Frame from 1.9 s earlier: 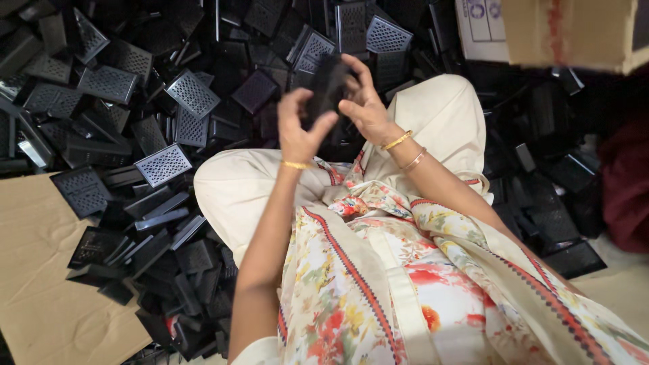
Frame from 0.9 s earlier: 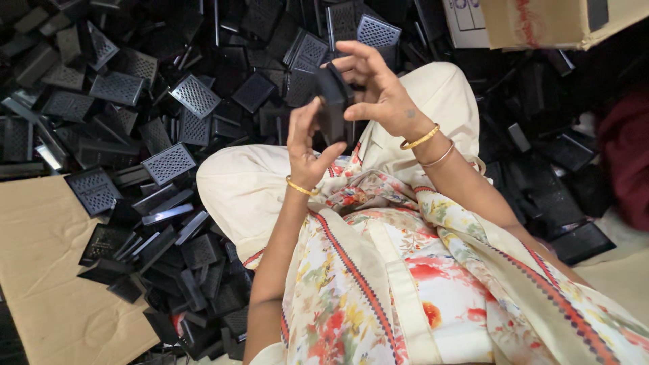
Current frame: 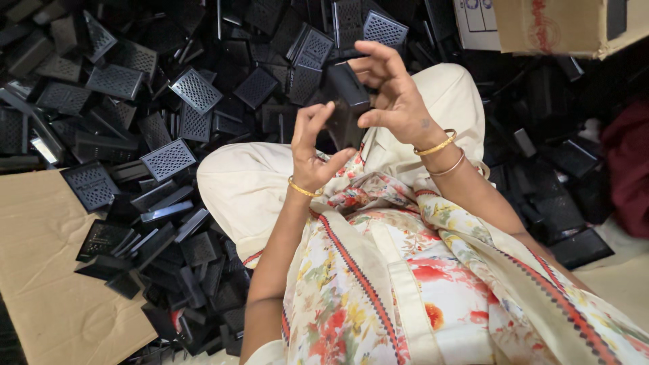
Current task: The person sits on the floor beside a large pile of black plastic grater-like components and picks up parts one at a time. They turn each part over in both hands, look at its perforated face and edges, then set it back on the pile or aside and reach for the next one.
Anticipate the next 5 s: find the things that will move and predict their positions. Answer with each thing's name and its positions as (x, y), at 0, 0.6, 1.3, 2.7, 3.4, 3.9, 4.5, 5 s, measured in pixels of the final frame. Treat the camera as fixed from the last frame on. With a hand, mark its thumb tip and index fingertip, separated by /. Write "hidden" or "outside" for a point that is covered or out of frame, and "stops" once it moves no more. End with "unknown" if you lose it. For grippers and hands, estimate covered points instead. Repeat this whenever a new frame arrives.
black plastic case half: hidden hidden hidden hidden hidden (313, 134) (315, 115) (326, 159)
black plastic grater piece: hidden hidden hidden hidden hidden (241, 40) (258, 107) (302, 148)
left hand: (355, 151)/(330, 104) (353, 150)/(328, 103) (353, 146)/(327, 95) (218, 90)/(188, 85) (246, 34)/(231, 14) (246, 44)/(239, 17) (242, 119)/(239, 101) (323, 159)/(284, 120)
right hand: (360, 127)/(361, 45) (357, 127)/(355, 49) (351, 98)/(358, 41) outside (330, 108)/(329, 94) (314, 154)/(325, 145) (321, 139)/(312, 91) (332, 174)/(313, 130)

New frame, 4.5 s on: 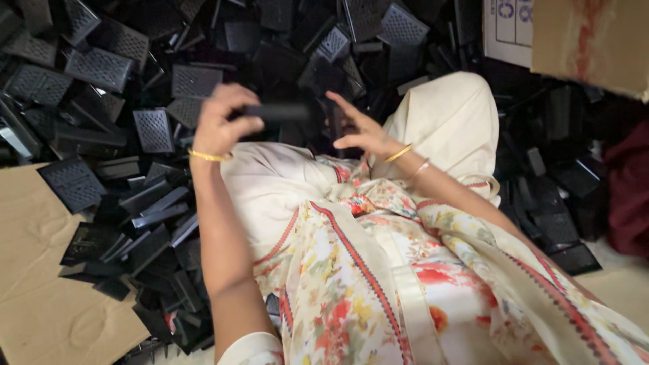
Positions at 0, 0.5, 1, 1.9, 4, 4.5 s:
black plastic case half: (333, 122) (353, 178) (366, 198) (363, 201) hidden hidden
black plastic grater piece: (276, 113) (331, 168) (360, 196) (359, 201) hidden hidden
left hand: (258, 125)/(255, 106) (352, 180)/(313, 138) (375, 215)/(345, 171) (368, 219)/(348, 185) (265, 154)/(261, 147) (239, 103)/(232, 88)
right hand: (339, 148)/(329, 95) (359, 194)/(340, 146) (377, 221)/(367, 174) (376, 238)/(365, 191) (524, 105)/(538, 71) (350, 132)/(335, 120)

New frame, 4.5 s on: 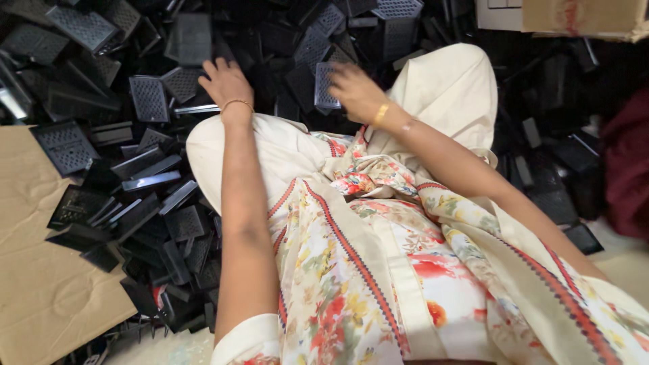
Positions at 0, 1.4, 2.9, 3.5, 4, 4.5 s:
black perforated grater plate: hidden (256, 158) (356, 145) (378, 128) hidden hidden
black plastic case half: hidden (351, 151) (368, 134) (385, 132) hidden hidden
left hand: (236, 73)/(230, 57) (284, 182)/(261, 139) (371, 174)/(346, 131) (359, 169)/(356, 139) (332, 143)/(311, 109) (315, 154)/(308, 138)
right hand: (347, 104)/(332, 91) (353, 153)/(346, 145) (383, 164)/(373, 102) (402, 123)/(391, 78) unknown

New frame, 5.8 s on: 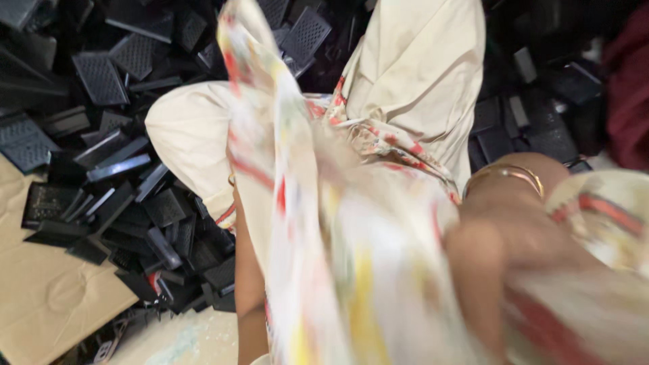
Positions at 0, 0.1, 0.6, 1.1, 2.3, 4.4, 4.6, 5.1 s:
left hand: (260, 124)/(252, 114) (268, 126)/(256, 115) (272, 125)/(263, 109) (275, 124)/(266, 108) (172, 155)/(153, 152) outside (142, 144)/(120, 151) (118, 30)/(144, 30)
right hand: (574, 312)/(544, 327) (565, 331)/(536, 351) (555, 338)/(526, 358) (566, 335)/(534, 351) (470, 154)/(470, 145) outside (320, 6)/outside (317, 36)/(289, 24)

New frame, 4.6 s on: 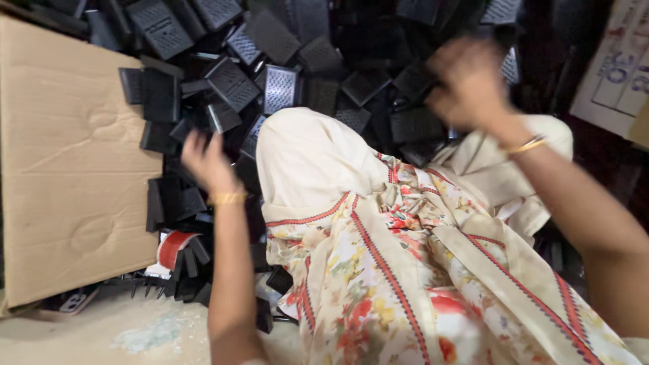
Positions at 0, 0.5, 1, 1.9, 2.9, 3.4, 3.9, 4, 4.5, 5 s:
black plastic grater case: hidden hidden hidden (421, 167) (452, 173) hidden hidden hidden hidden hidden
black perforated grater plate: hidden hidden hidden (399, 69) (399, 69) (399, 69) (375, 50) (374, 51) (357, 107) (419, 181)
black plastic case half: hidden hidden hidden hidden hidden hidden hidden hidden (426, 95) (429, 175)
left hand: (219, 133)/(195, 129) (261, 37)/(274, 42) (405, 33)/outside (411, 142)/(403, 133) (424, 194)/(437, 172) (378, 108)/(376, 86) (383, 71)/(371, 30) (384, 70)/(371, 29) (359, 131)/(354, 97) (405, 205)/(417, 172)
right hand: (436, 100)/(438, 64) (411, 115)/(394, 95) (496, 61)/(531, 18) (419, 188)/(426, 145) (469, 187)/(482, 132) (639, 163)/outside unknown

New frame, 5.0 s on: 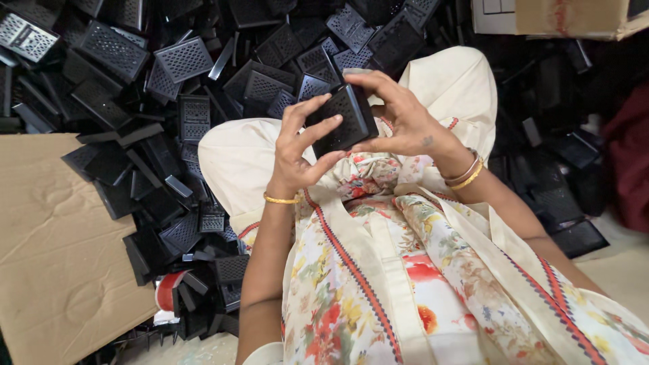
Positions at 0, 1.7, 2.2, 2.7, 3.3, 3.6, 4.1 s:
black perforated case half: hidden hidden (384, 32) (403, 58) (393, 73) (373, 83) (358, 95)
left hand: (344, 154)/(337, 117) (339, 82)/(313, 50) (290, 82)/(276, 68) (255, 70)/(249, 47) (250, 63)/(242, 60) (265, 83)/(256, 74) (337, 122)/(342, 94)
right hand: (358, 149)/(350, 76) (437, 46)/(428, 24) (396, 59)/(394, 23) (402, 78)/(425, 31) (398, 89)/(414, 47) (384, 99)/(396, 56) (373, 99)/(371, 59)

